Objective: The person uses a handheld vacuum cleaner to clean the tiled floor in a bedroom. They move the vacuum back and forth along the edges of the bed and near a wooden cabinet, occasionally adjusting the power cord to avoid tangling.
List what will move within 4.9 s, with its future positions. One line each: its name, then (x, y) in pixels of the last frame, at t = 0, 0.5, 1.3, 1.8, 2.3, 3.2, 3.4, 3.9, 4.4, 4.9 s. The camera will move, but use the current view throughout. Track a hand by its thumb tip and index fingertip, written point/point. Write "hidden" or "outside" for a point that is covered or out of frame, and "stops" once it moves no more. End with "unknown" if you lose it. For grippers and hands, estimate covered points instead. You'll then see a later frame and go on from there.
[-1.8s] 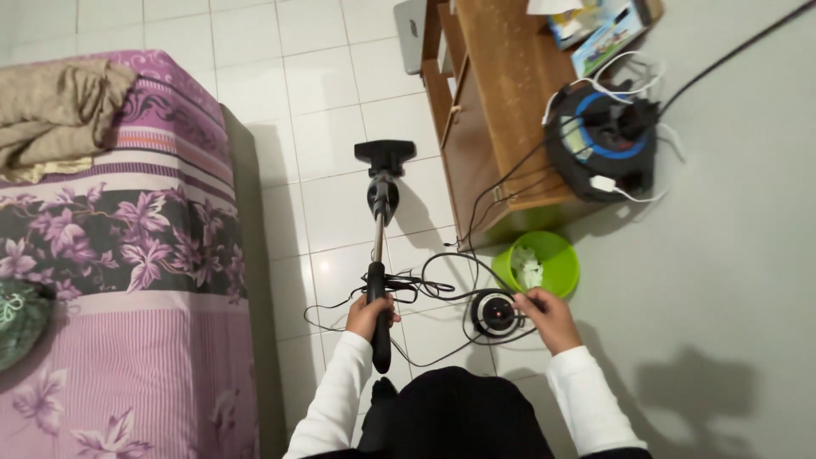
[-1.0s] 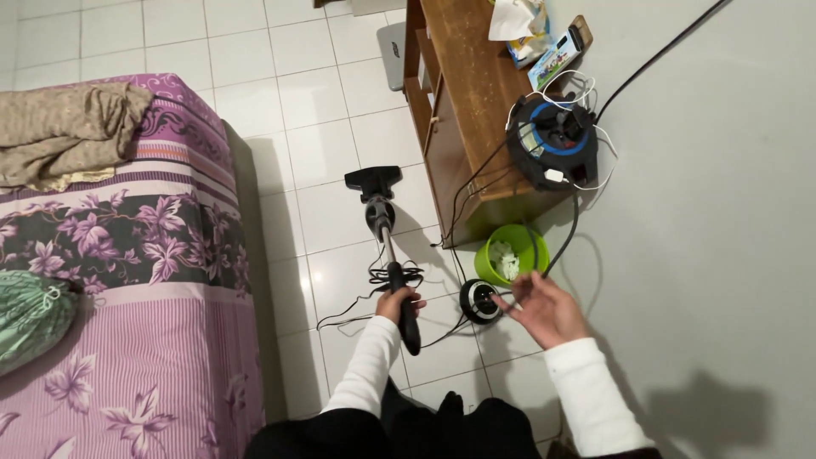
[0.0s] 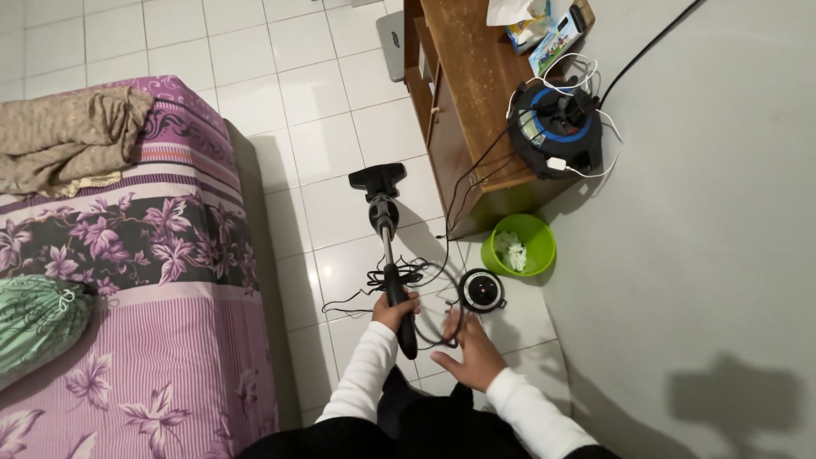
black stick vacuum cleaner: (385, 227) (381, 229) (360, 261) (319, 251) (324, 249) (305, 233) (307, 217) (323, 205) (339, 201) (339, 200)
black extension cord: (449, 329) (435, 339) (392, 367) (327, 339) (306, 289) (340, 263) (340, 257) (333, 301) (315, 314) (306, 313)
left hand: (416, 304)/(407, 293) (413, 303)/(402, 298) (384, 354)/(373, 343) (309, 364)/(302, 350) (255, 373)/(261, 356) (282, 356)/(286, 339) (287, 298)/(310, 312) (299, 240)/(343, 256) (314, 309)/(316, 314) (297, 358)/(302, 334)
right hand: (431, 354)/(442, 338) (430, 323)/(427, 322) (374, 315)/(376, 298) (372, 265)/(372, 248) (361, 235)/(363, 228) (365, 260)/(371, 259) (344, 279)/(341, 291) (292, 254)/(328, 258) (343, 206)/(357, 218) (358, 224)/(366, 224)

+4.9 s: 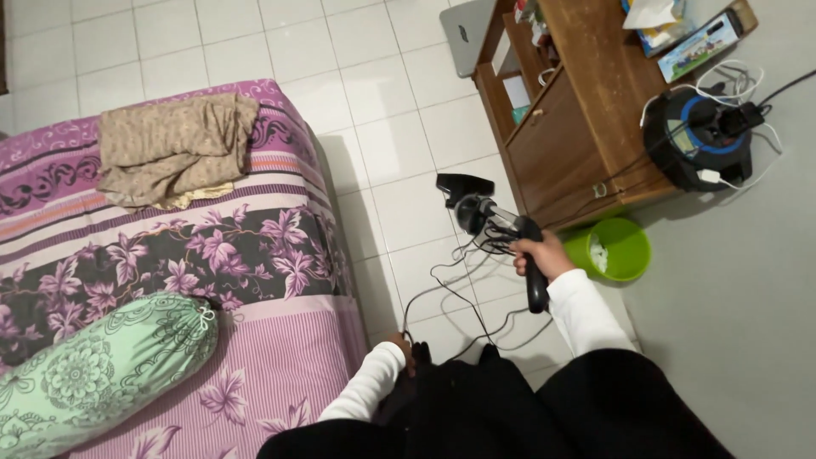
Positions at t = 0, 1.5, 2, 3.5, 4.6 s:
black stick vacuum cleaner: (485, 219) (467, 220) (463, 235) (463, 244) (495, 324)
black extension cord: (414, 325) (538, 281) (607, 254) (497, 253) (469, 129)
left hand: (415, 373)/(409, 347) (478, 269)/(462, 270) (469, 311)/(450, 295) (494, 247)/(493, 245) (465, 84)/(474, 80)
right hand: (509, 246)/(515, 244) (564, 276)/(557, 268) (630, 241)/(630, 241) (472, 287)/(471, 260) (534, 431)/(543, 415)

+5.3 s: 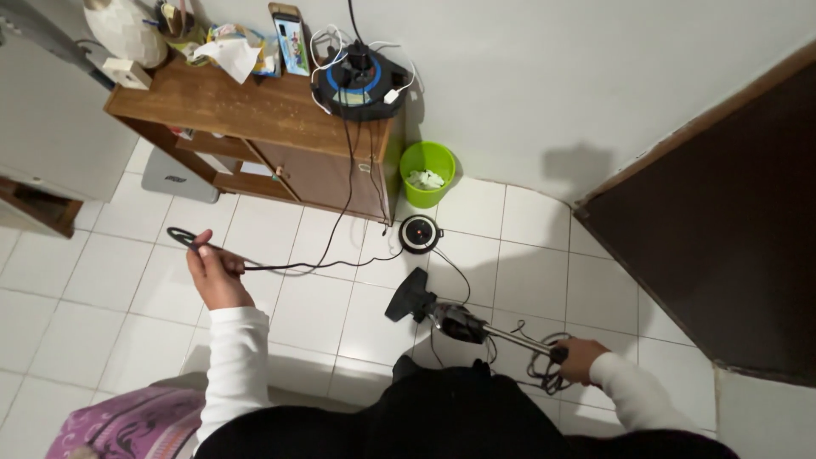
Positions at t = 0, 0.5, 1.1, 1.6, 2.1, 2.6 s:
black stick vacuum cleaner: (468, 326) (495, 288) (534, 269) (535, 293) (545, 278) (535, 273)
black extension cord: (255, 268) (232, 278) (318, 250) (289, 260) (220, 278) (123, 335)
round black and white socket reel: (418, 233) (418, 233) (418, 233) (418, 233) (418, 233) (356, 281)
left hand: (204, 251)/(212, 235) (168, 249)/(175, 234) (299, 213)/(309, 206) (262, 227)/(272, 219) (165, 265)/(180, 254) (59, 342)/(83, 322)
right hand: (566, 370)/(552, 353) (658, 364)/(632, 333) (668, 371)/(655, 344) (730, 440)/(699, 409) (653, 375)/(656, 367) (629, 336)/(628, 348)

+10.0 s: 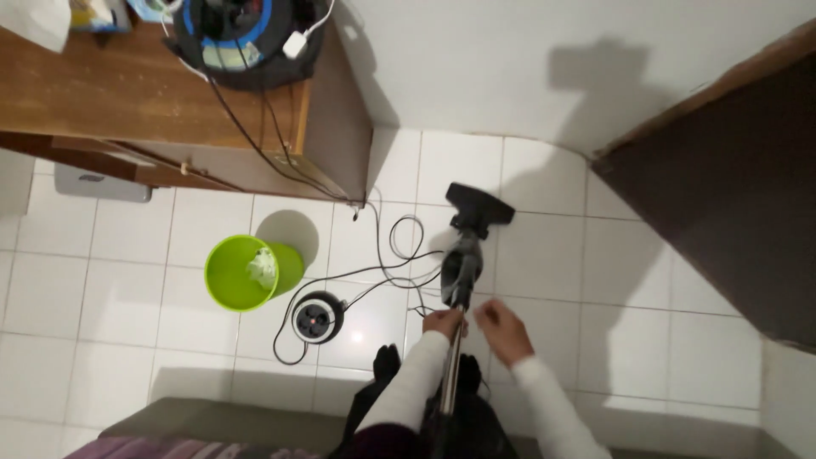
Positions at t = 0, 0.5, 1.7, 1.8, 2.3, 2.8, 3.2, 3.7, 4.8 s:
black stick vacuum cleaner: (460, 280) (493, 248) (460, 283) (450, 282) (410, 253) (398, 243) (375, 229) (368, 181) (356, 163)
left hand: (460, 322)/(464, 326) (503, 268)/(495, 261) (564, 328)/(557, 300) (545, 312)/(539, 285) (497, 264)/(496, 243) (489, 279)/(489, 257) (455, 251)/(458, 234) (434, 217)/(430, 199) (412, 189)/(403, 174)
right hand: (476, 316)/(481, 323) (497, 425)/(534, 374) (567, 393)/(562, 346) (548, 375)/(547, 332) (480, 334)/(491, 287) (466, 343)/(473, 298) (423, 299)/(439, 273) (355, 270)/(410, 233) (350, 242)/(394, 210)

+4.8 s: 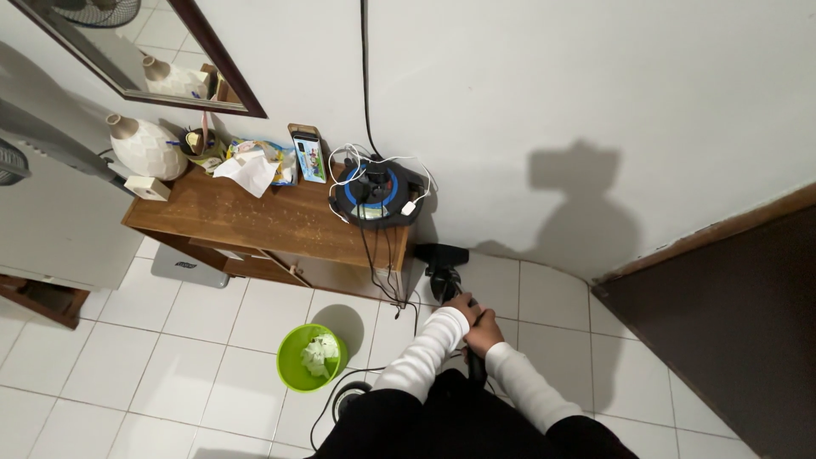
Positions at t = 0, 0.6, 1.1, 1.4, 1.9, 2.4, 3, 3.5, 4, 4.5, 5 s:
black stick vacuum cleaner: (447, 287) (454, 295) (508, 350) (568, 394) (575, 365) (582, 328) (615, 366) (656, 399) (648, 352) (646, 347) (668, 412)
left hand: (480, 306)/(469, 294) (489, 318)/(476, 305) (564, 389)/(543, 373) (619, 434)/(593, 407) (608, 419)/(584, 391) (608, 384)/(585, 359) (662, 418)/(627, 387) (688, 445)/(655, 412) (670, 412)/(647, 401) (663, 408)/(642, 392) outside
right hand: (455, 339)/(475, 320) (456, 351)/(485, 326) (550, 411)/(563, 399) outside/(621, 448) (597, 436)/(602, 430) (604, 390)/(608, 391) (665, 429)/(664, 425) outside (679, 425)/(679, 422) (680, 423)/(674, 414) outside

